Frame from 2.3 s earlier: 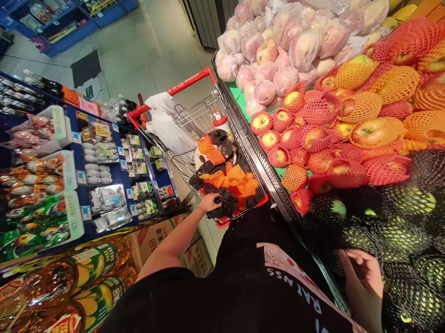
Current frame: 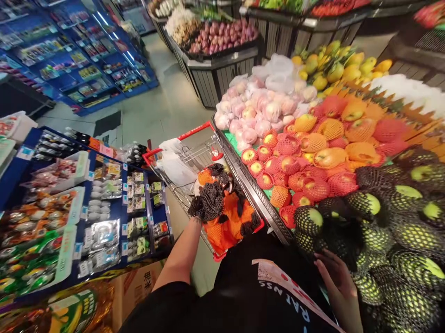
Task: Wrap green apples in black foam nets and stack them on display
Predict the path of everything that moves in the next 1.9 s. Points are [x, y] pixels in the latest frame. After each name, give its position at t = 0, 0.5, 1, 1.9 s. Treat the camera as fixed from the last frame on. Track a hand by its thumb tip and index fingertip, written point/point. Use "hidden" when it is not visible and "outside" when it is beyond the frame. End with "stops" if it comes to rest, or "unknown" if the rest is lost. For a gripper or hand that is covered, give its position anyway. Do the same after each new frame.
bunch of black foam nets: hidden hidden [387, 231] [392, 259]
right hand: [317, 262]/[323, 251] [329, 259]/[327, 249] [388, 311]/[376, 300] outside

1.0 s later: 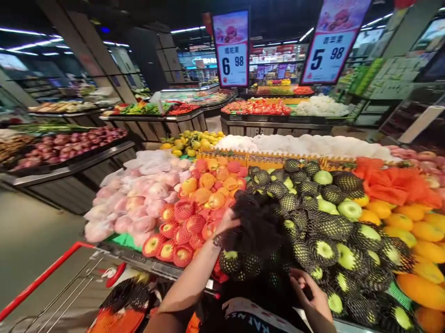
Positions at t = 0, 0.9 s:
bunch of black foam nets: [254, 228] [267, 243]
left hand: [249, 215]/[248, 208] [257, 236]/[255, 227]
right hand: [291, 278]/[290, 274] [326, 243]/[335, 249]

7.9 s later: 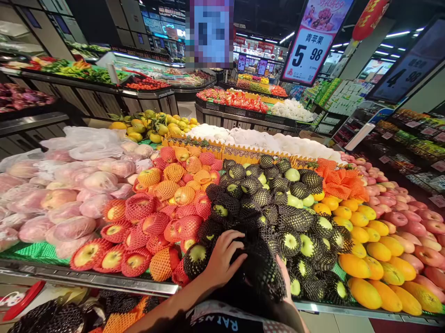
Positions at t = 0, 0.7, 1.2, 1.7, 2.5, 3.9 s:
green apple: [263, 270] [250, 193] [253, 195] stops
black foam net: [264, 270] [250, 193] [253, 195] stops
black foam net: hidden hidden hidden hidden [244, 255] [260, 248]
left hand: [241, 253]/[243, 251] [215, 245]/[219, 241] [217, 241]/[221, 239] [218, 242]/[222, 236] [240, 268]/[238, 267] [242, 270]/[242, 277]
right hand: [276, 257]/[267, 257] [249, 187]/[254, 185] [256, 188]/[261, 184] [255, 216]/[251, 213] [234, 277]/[246, 268] [287, 249]/[266, 255]

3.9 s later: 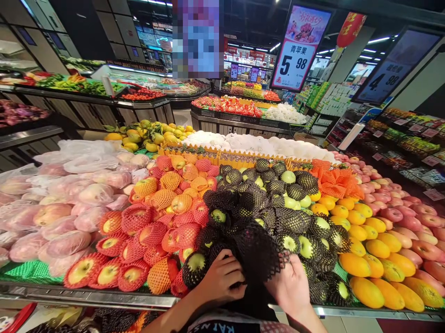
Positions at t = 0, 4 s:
black foam net: [258, 253] [261, 277]
left hand: [242, 276]/[241, 284] [247, 294]/[247, 248]

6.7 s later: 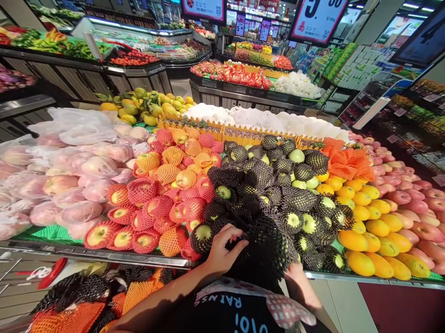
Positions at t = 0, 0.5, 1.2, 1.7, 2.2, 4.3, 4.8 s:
green apple: [268, 244] [269, 254] [258, 247] [278, 192] [265, 191] stops
black foam net: [269, 246] [270, 257] [258, 247] [276, 192] [264, 191] stops
black foam net: hidden hidden hidden hidden hidden [263, 139] [247, 145]
left hand: [245, 238]/[242, 239] [253, 276]/[262, 233] [254, 261]/[253, 232] [229, 243]/[232, 218] [224, 229]/[225, 218] [227, 228]/[235, 228] [208, 211]/[216, 213]

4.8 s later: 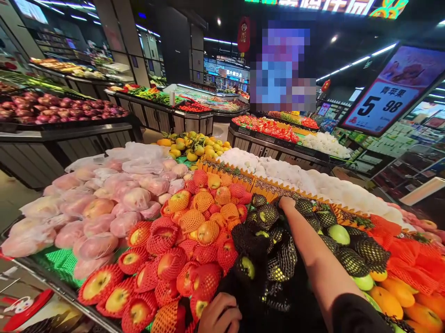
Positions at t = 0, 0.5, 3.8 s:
black foam net: [276, 203] [275, 204] outside
left hand: [229, 309]/[240, 318] [236, 303]/[242, 307] outside/[253, 315]
right hand: [276, 203]/[281, 201] [275, 204]/[278, 203] outside

